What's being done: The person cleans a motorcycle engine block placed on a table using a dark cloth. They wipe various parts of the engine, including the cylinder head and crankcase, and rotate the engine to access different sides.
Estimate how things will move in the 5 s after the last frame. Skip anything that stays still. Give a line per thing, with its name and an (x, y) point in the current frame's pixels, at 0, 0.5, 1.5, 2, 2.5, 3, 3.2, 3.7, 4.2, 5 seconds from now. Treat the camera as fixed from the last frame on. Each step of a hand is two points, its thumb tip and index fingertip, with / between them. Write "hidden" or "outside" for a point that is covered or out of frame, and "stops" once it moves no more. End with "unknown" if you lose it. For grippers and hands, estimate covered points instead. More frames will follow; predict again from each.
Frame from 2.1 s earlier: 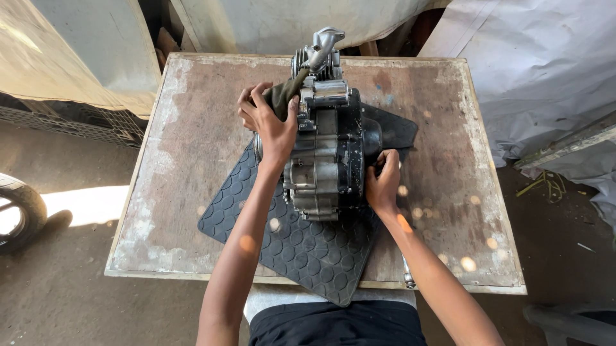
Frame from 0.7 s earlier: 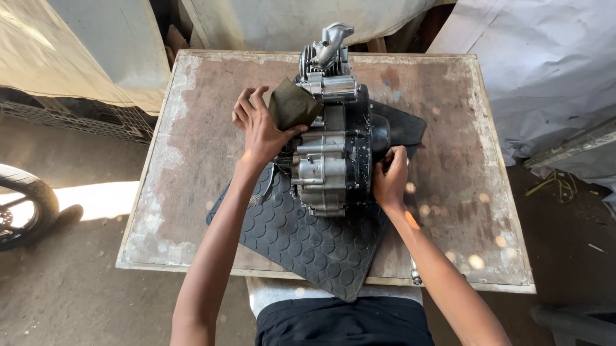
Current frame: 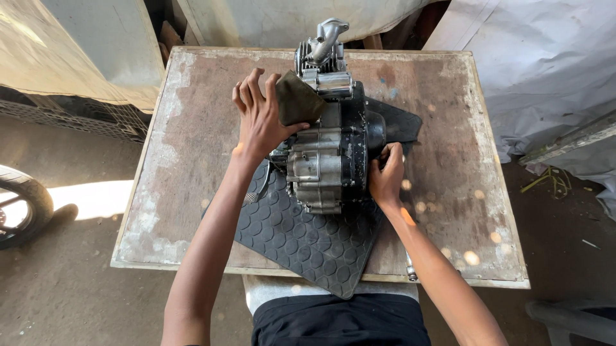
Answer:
dark olive cloth: (297, 99) (313, 95) (286, 108) (278, 119) (341, 113) (320, 119) (329, 116) (343, 148) (340, 121) (339, 138)
left hand: (307, 132)/(279, 76) (327, 117)/(298, 66) (296, 121)/(270, 83) (275, 104)/(265, 97) (334, 91)/(329, 65) (311, 108)/(316, 76) (311, 108)/(312, 78) (327, 117)/(336, 74) (327, 119)/(328, 106) (315, 123)/(330, 122)
right hand: (375, 162)/(383, 155) (375, 163)/(383, 155) (371, 162)/(381, 156) (375, 162)/(382, 156) (377, 161)/(382, 154) (377, 159)/(382, 152) (371, 139)/(378, 130) (348, 136)/(343, 125) (362, 109)/(352, 102) (369, 136)/(361, 128)

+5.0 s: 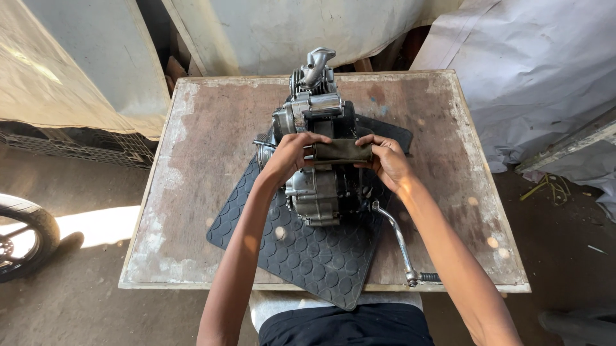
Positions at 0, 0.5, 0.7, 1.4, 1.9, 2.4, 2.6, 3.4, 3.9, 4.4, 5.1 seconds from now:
dark olive cloth: (339, 152) (339, 143) (351, 143) (361, 144) (369, 135) (380, 142) (363, 136) (362, 135) (367, 141) (358, 140) (364, 143)
left hand: (315, 138)/(329, 137) (322, 128)/(326, 112) (306, 114)/(313, 107) (291, 110)/(291, 115) (293, 109)/(290, 115) stops
right hand: (367, 150)/(358, 142) (342, 151)/(347, 123) (323, 164)/(328, 137) (348, 154)/(350, 138) (367, 145)/(364, 134) (382, 142)/(381, 136) (368, 147)/(363, 128) (356, 158)/(349, 142) (361, 154)/(349, 143) (349, 162)/(348, 138) (348, 164)/(349, 138)

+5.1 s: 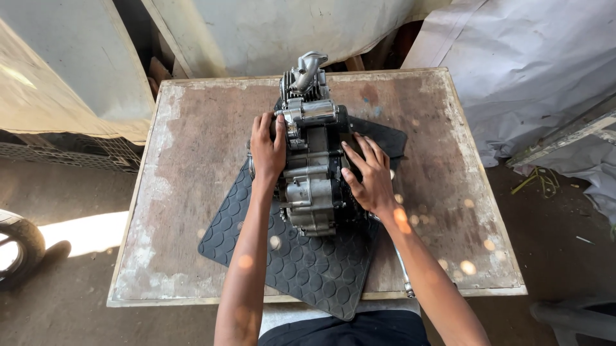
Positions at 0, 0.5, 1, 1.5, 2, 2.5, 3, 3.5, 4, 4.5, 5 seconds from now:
dark olive cloth: (357, 147) (359, 151) (355, 149) (357, 151) (355, 150) (355, 148) (349, 121) (354, 127) (360, 137) (376, 117) (360, 120)
left hand: (279, 118)/(278, 115) (280, 119)/(279, 114) (279, 120)/(278, 114) (278, 119)/(279, 114) (278, 119)/(277, 116) (279, 119)/(277, 118) (276, 118)/(276, 115) (279, 141)/(264, 115) (269, 135)/(264, 119) (275, 157)/(257, 146) (282, 165)/(266, 153)
right hand: (341, 170)/(341, 142) (349, 156)/(342, 148) (345, 160)/(339, 147) (346, 165)/(341, 148) (344, 164)/(338, 146) (346, 170)/(340, 146) (349, 128)/(344, 107) (356, 117)/(356, 137) (362, 131)/(362, 152) (381, 104)/(385, 121) (361, 115)/(355, 123)

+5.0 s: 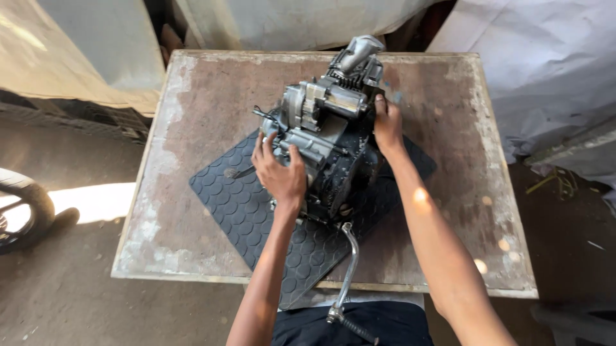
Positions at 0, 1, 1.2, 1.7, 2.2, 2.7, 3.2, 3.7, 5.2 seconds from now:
dark olive cloth: (377, 104) (399, 129) (431, 113) (388, 66) (413, 85) (411, 104) (376, 81) (379, 98) (321, 89)
motorcycle engine: (328, 140) (330, 132) (326, 130) (331, 135) (343, 136) (339, 139) (362, 143) stops
black rubber mat: (308, 192) (303, 161) (303, 164) (303, 164) (310, 164) stops
left hand: (293, 148)/(277, 133) (264, 103)/(256, 96) (268, 120)/(256, 114) (273, 135)/(268, 130) (276, 116)/(274, 110) (271, 103)/(274, 103) (319, 78)/(323, 71) (384, 120)/(378, 93) (347, 105)/(319, 82)
right hand: (379, 99)/(370, 107) (398, 129)/(394, 133) (456, 107)/(446, 112) (397, 59)/(397, 60) (427, 88)/(419, 96) (424, 103)/(419, 117) (355, 101)/(353, 102) (427, 103)/(416, 103) (430, 135)/(424, 135)

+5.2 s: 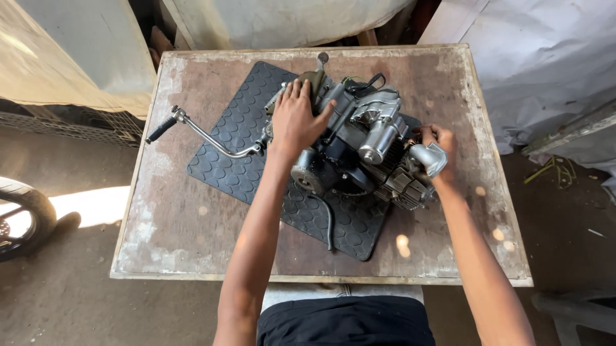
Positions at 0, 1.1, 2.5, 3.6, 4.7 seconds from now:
dark olive cloth: (308, 87) (310, 85) (299, 99) (310, 89) (308, 92)
left hand: (334, 103)/(306, 81) (336, 99)/(304, 78) (326, 130)/(308, 92) (340, 126)/(321, 86) (339, 137)/(322, 86)

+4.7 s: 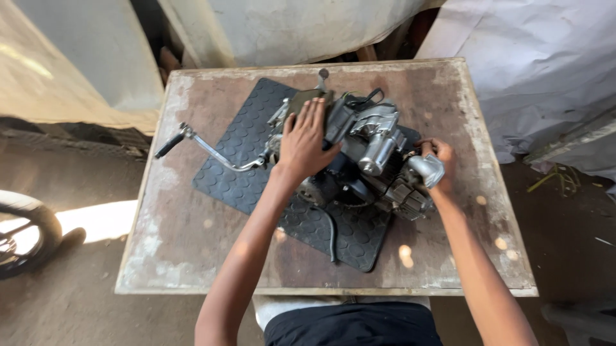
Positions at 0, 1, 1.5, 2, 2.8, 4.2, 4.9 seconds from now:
dark olive cloth: (308, 104) (310, 99) (319, 94) (314, 97) (323, 88) (292, 118) (301, 105)
left hand: (340, 147)/(322, 98) (334, 136)/(319, 96) (342, 113)/(328, 89) (337, 128)/(324, 96) (337, 124)/(330, 90) (331, 160)/(312, 117) (317, 127)/(318, 100)
right hand: (425, 145)/(415, 147) (419, 143)/(406, 145) (409, 148)/(403, 149) (411, 143)/(405, 144) (418, 141)/(407, 146) stops

